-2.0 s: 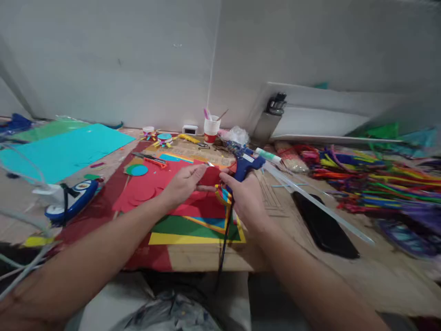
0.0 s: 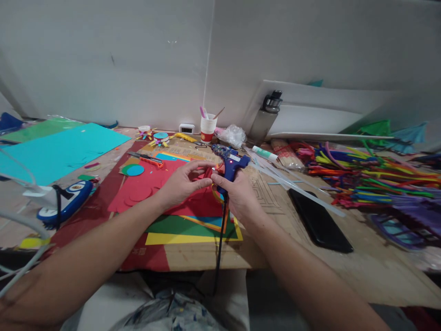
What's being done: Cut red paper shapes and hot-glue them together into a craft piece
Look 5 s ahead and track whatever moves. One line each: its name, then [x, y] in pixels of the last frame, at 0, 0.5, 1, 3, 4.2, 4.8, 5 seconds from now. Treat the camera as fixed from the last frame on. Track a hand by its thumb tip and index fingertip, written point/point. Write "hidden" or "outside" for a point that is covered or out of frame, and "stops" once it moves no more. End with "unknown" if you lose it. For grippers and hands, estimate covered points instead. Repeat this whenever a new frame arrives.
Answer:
red paper circle piece: [210, 173] [212, 173] [212, 174] [186, 161] stops
left hand: [215, 180]/[216, 166] [213, 177]/[215, 166] [213, 176]/[213, 167] [190, 156]/[184, 148] [190, 157]/[186, 157] stops
right hand: [210, 173]/[216, 168] [210, 174]/[216, 170] [210, 174]/[217, 171] [214, 176]/[213, 179] [216, 177]/[215, 180] [215, 178]/[214, 182] [214, 178]/[212, 178]

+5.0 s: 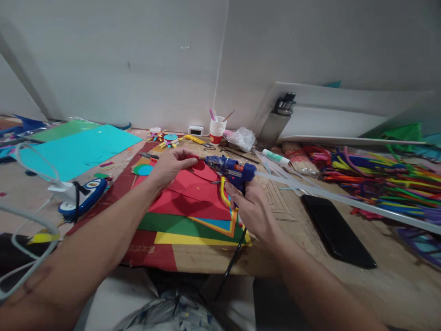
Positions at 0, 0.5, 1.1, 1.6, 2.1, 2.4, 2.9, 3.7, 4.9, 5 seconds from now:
blue hot glue gun: [237, 172] [236, 172] [237, 172] [244, 169] [248, 165] [248, 165] [252, 164] [249, 167] [243, 167] [243, 168]
red paper circle piece: [198, 164] [197, 163] [199, 165] [200, 167] [211, 175] [216, 179] [220, 175] [216, 172] [217, 183] [217, 182]
left hand: [200, 159]/[197, 159] [200, 157]/[196, 158] [201, 159]/[200, 159] [205, 162]/[201, 164] [217, 171]/[211, 171] [223, 178]/[213, 171] [222, 175]/[218, 173] [209, 169]/[213, 171] [217, 180]/[218, 181] [219, 182]/[220, 181]
right hand: [225, 180]/[222, 180] [225, 180]/[221, 176] [224, 180]/[222, 176] [227, 177]/[230, 183] [225, 171]/[229, 176] [220, 175]/[230, 171] [226, 171]/[236, 169] [226, 168]/[233, 173] [222, 171]/[229, 174] [222, 172]/[228, 173]

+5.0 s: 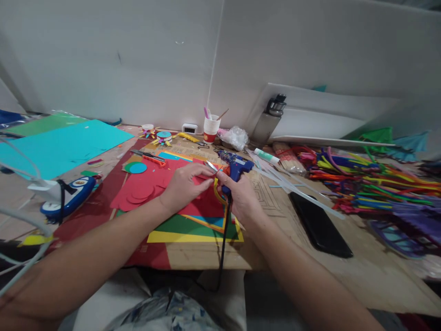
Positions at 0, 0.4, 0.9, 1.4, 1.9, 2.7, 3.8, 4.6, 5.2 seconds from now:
blue hot glue gun: [236, 166] [235, 165] [235, 164] [236, 164] [240, 165] [240, 168] [234, 168] [231, 157] [230, 161]
red paper circle piece: [211, 180] [214, 177] [215, 177] [215, 178] [210, 175] [160, 159] [166, 173] [209, 168] [211, 167]
left hand: [213, 180]/[214, 179] [220, 182]/[213, 178] [219, 179]/[213, 177] [220, 181]/[213, 177] [211, 174]/[205, 166] [173, 167]/[170, 168] [163, 180]/[171, 169] [210, 177]/[213, 166] [214, 176]/[213, 158]
right hand: [215, 170]/[221, 172] [213, 173]/[218, 171] [214, 173]/[219, 170] [214, 174]/[220, 172] [216, 174]/[226, 173] [220, 171]/[228, 174] [214, 173]/[220, 178] [211, 161]/[216, 163] [209, 174]/[216, 167]

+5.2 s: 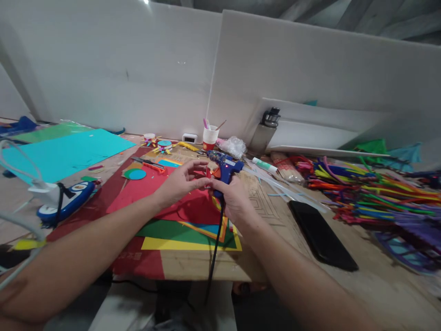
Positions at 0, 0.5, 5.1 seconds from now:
red paper circle piece: [209, 173] [204, 173] [191, 163]
left hand: [211, 181]/[211, 164] [207, 181]/[209, 164] [195, 172]/[197, 153]
right hand: [206, 179]/[213, 173] [212, 170]/[216, 172] [209, 181]/[213, 186]

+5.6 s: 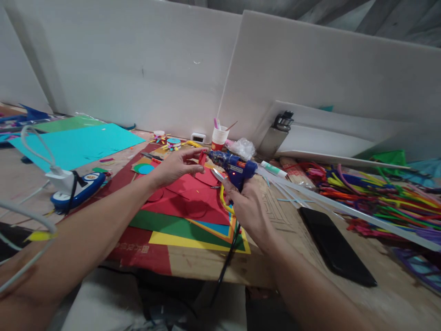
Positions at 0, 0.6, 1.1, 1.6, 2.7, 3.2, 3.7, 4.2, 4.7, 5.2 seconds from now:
blue hot glue gun: [238, 170] [245, 167] [249, 166] [248, 169] [247, 169] [244, 170] [250, 171] [249, 170] [247, 169] [244, 169]
red paper circle piece: [202, 160] [200, 163] [214, 179] [215, 179] [216, 180] [215, 183] [221, 177] [221, 174] [216, 176] [216, 172]
left hand: [206, 169]/[209, 150] [204, 162]/[204, 163] [223, 180]/[225, 181] [222, 173]/[216, 177] [222, 171]/[218, 176] [223, 175]/[215, 179] [226, 178]/[215, 183] [218, 166]/[221, 168] [218, 174]/[217, 170] [220, 172]/[218, 169]
right hand: [221, 177]/[223, 176] [229, 173]/[229, 174] [221, 173]/[228, 170] [221, 173]/[229, 173] [222, 173]/[230, 174] [219, 175]/[228, 179] [227, 172]/[237, 177] [222, 177]/[229, 173] [227, 169]/[232, 174] [221, 172]/[228, 177]

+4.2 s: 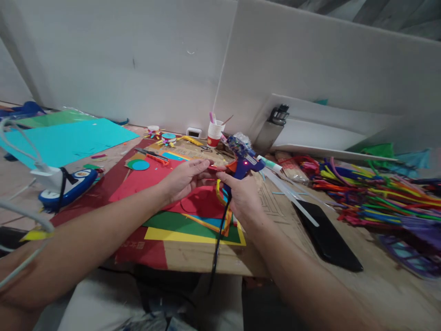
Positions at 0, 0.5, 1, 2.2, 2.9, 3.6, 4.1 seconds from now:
blue hot glue gun: [244, 165] [242, 164] [239, 164] [234, 163] [235, 163] [237, 164] [239, 164]
left hand: [213, 161]/[216, 163] [213, 169]/[212, 165] [215, 166]/[213, 164] [219, 179]/[222, 162] stops
right hand: [217, 172]/[224, 168] [222, 164]/[227, 168] [216, 167]/[223, 171] stops

